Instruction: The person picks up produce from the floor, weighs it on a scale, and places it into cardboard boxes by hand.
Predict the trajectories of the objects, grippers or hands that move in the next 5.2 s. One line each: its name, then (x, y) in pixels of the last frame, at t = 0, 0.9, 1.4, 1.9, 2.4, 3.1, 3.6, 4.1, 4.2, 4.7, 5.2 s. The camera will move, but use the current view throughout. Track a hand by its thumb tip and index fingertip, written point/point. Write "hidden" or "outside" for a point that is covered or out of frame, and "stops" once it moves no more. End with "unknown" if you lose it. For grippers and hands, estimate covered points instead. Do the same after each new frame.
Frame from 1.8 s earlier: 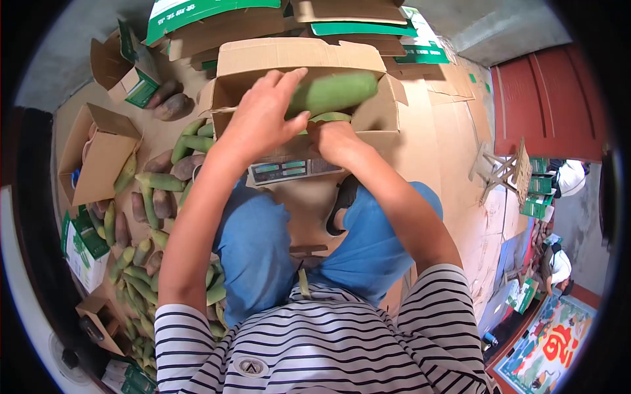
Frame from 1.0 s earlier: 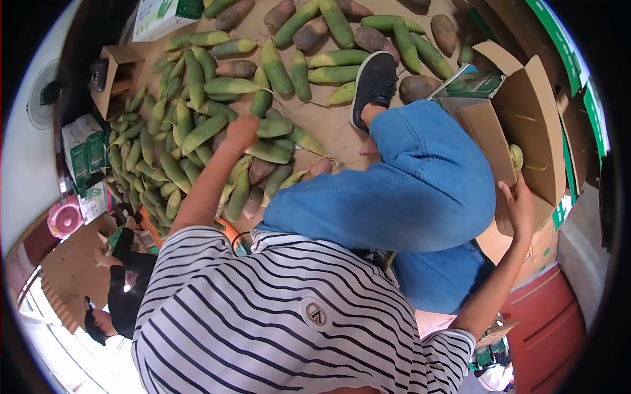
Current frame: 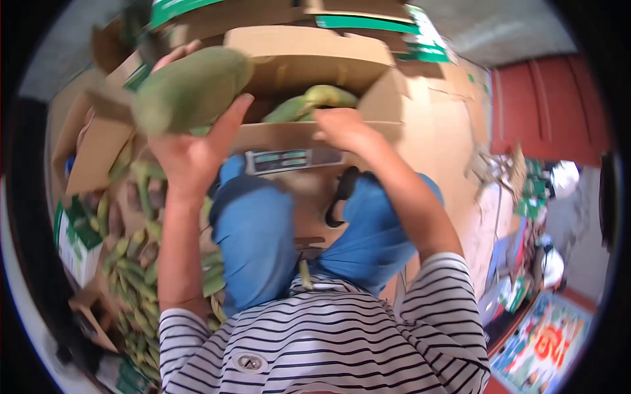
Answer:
open cardboard box: (311, 94) (301, 92) (300, 93) (306, 102) (313, 105) (313, 103) (313, 103) (313, 103) (313, 103) (313, 103) (325, 119)
short green radish: (192, 89) (287, 97) stops
plump green radish: hidden hidden hidden hidden hidden (172, 310) (205, 271) (151, 141) (233, 83) hidden hidden
left hand: (248, 99)/(190, 50) (282, 146)/(275, 121) (248, 137)/(245, 121) (187, 194)/(186, 185) (215, 257)/(213, 255) (192, 285)/(187, 284) (214, 278)/(199, 268) (192, 156)/(144, 124) (264, 101)/(243, 70) (393, 103)/(386, 66) (315, 126)/(308, 106)
right hand: (319, 137)/(324, 123) (315, 137)/(311, 127) (323, 140)/(320, 133) (313, 144)/(322, 126) (305, 147)/(320, 131) (393, 149)/(390, 129) (387, 173)/(389, 165) (393, 174)/(396, 168) stops

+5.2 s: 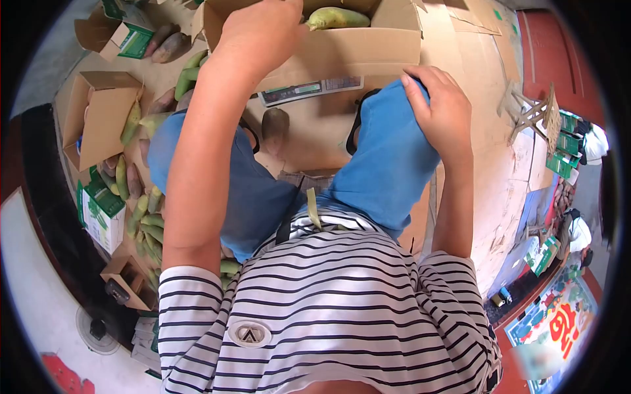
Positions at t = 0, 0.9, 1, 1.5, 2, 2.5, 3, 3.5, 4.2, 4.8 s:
open cardboard box: (330, 37) (316, 18) (312, 15) (319, 13) (320, 12) (321, 12) (323, 10) (325, 10) stops
left hand: (300, 28)/(289, 10) (314, 47)/(309, 23) (319, 51)/(316, 28) (324, 55)/(319, 33) (322, 54)/(321, 30) (323, 56)/(318, 33) (327, 56)/(323, 34) (327, 57)/(323, 31) stops
right hand: (406, 80)/(411, 74) (405, 79)/(411, 71) (411, 87)/(420, 76) (391, 81)/(399, 72) (389, 79)/(396, 68) (390, 78)/(397, 68) (392, 77)/(402, 72) (394, 77)/(401, 68) (413, 84)/(418, 75) (405, 118)/(421, 94)

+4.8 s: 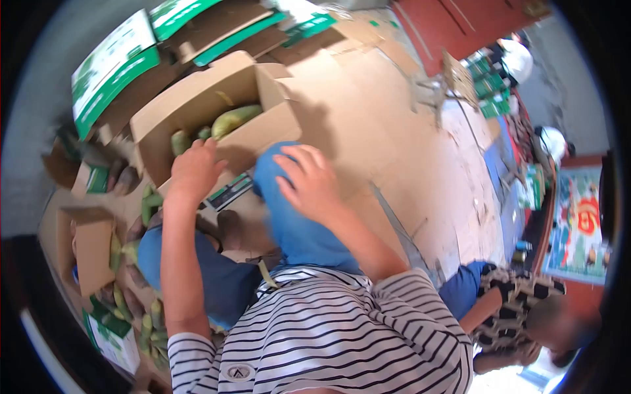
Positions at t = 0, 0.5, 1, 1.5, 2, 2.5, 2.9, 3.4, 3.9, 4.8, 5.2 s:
open cardboard box: (215, 123) (206, 136) (206, 136) (204, 133) (201, 130) (195, 129) (203, 127) (214, 123) (213, 127) (212, 123) (252, 127)
green and white printed cardboard box: (207, 22) (207, 22) (207, 22) (207, 22) (207, 22) (190, 5) (264, 3) (379, 62) (377, 101) (392, 101) (392, 101)
left hand: (220, 164)/(212, 144) (140, 263)/(127, 253) (119, 277)/(98, 267) (186, 148)/(172, 137) (210, 173)/(197, 153) (209, 178)/(196, 153) (210, 172)/(199, 149) (207, 171)/(198, 148) (210, 182)/(197, 151) (206, 154)/(208, 145) (252, 159)/(253, 156)
right hand: (282, 180)/(281, 159) (276, 155)/(277, 143) (272, 157)/(273, 150) (263, 144)/(262, 138) (207, 17)/(206, 23) (201, 4)/(204, 4) outside (385, 77)/(389, 84) (389, 98)/(390, 91) (214, 78)/(212, 75) (293, 86)/(296, 84)

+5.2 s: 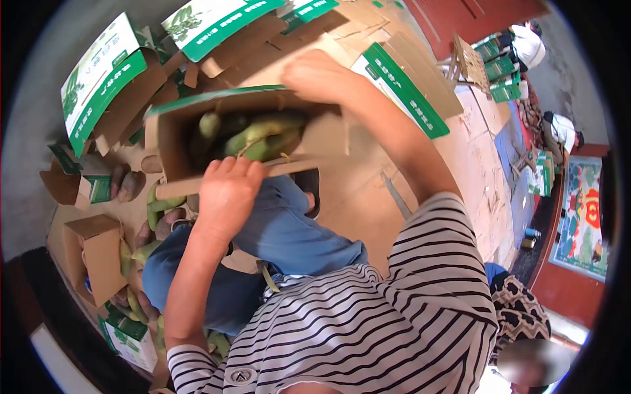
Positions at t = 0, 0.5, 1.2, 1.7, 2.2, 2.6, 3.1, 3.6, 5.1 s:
open cardboard box: (251, 136) (421, 197) (428, 206) (432, 227) (407, 235) (407, 235) (407, 235) (407, 235) hidden
green and white printed cardboard box: (404, 89) (404, 89) (404, 89) (404, 89) (394, 91) (362, 100) (173, 127) (169, 154) (175, 154)
left hand: (253, 178)/(254, 175) (410, 233)/(411, 228) (256, 166)/(257, 153) (246, 179)/(243, 166) (225, 194)/(217, 184) (232, 198)/(225, 193) (226, 204)/(225, 197) (246, 249)/(238, 238) (242, 339)/(233, 347)
right hand: (294, 86)/(297, 83) (453, 177)/(457, 179) (395, 213)/(403, 215) (406, 259)/(414, 257) (412, 95)/(423, 86) (388, 94)/(398, 95) (215, 96)/(199, 95) (212, 192)/(186, 157) (209, 160)/(201, 154)

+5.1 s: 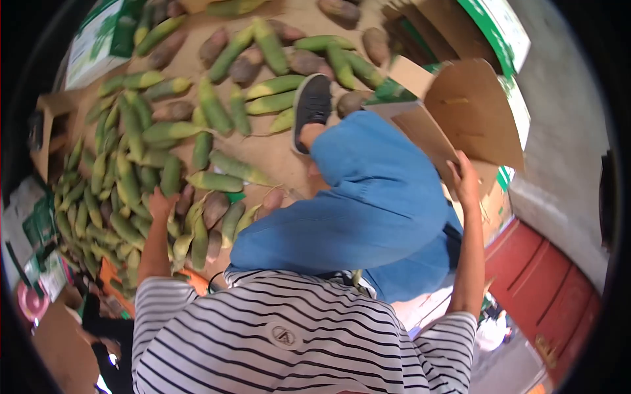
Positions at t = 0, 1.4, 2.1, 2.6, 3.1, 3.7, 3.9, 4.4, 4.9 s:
green and white printed cardboard box: (454, 123) (459, 134) (439, 124) (451, 119) (457, 138) stops
slim green radish: (171, 175) hidden (154, 205) (157, 211) (391, 51) (408, 89) (412, 98) (418, 118) (418, 118)
left hand: (177, 197)/(159, 189) (321, 87)/(317, 73) (167, 209)/(157, 215) (175, 211)/(170, 220) (401, 107)/(414, 72) (415, 92)/(420, 77) (245, 105)/(232, 92) (203, 182)/(189, 177) (191, 198)/(179, 192)
right hand: (450, 161)/(454, 153) (449, 168)/(453, 163) (447, 167)/(447, 157) stops

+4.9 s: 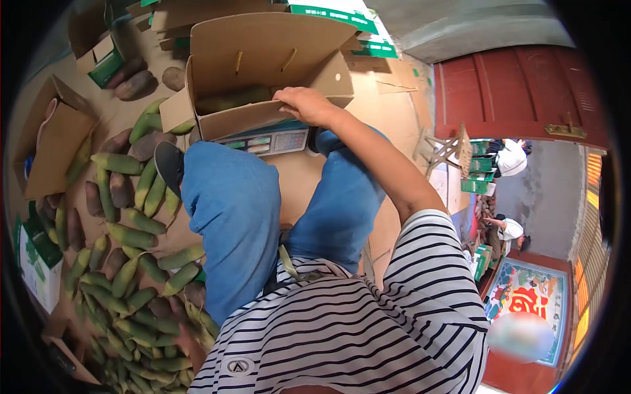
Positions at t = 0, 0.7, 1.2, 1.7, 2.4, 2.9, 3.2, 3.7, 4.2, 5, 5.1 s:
green and white printed cardboard box: (266, 79) (277, 72) (246, 89) (228, 87) (241, 76) (280, 74) (246, 75) (235, 87) (257, 77) (273, 71) (262, 78)
green radish with yellow tip: (135, 328) (135, 328) (135, 328) (135, 327) (148, 276) (255, 62) (277, 81) stops
long green radish: hidden (187, 342) (187, 342) (187, 342) (187, 342) (187, 342) (187, 342) (187, 341) (193, 321) (244, 91) (239, 101)
left hand: (175, 306)/(167, 309) (254, 101)/(238, 85) (174, 287)/(165, 289) (148, 324)/(149, 330) (154, 279)/(161, 278) (210, 138)/(189, 107) (175, 186)/(158, 176) (194, 338)/(196, 351) (193, 314)/(200, 322) (214, 98)/(204, 70) (169, 169)/(156, 156)
right hand: (281, 110)/(277, 102) (283, 106)/(276, 96) (278, 106)/(274, 104) (269, 114)/(265, 113) (281, 103)/(276, 102) (285, 108)/(277, 99) (282, 107)/(276, 97) (276, 116)/(265, 111) (284, 104)/(280, 94) (281, 110)/(277, 100) (280, 108)/(276, 99)

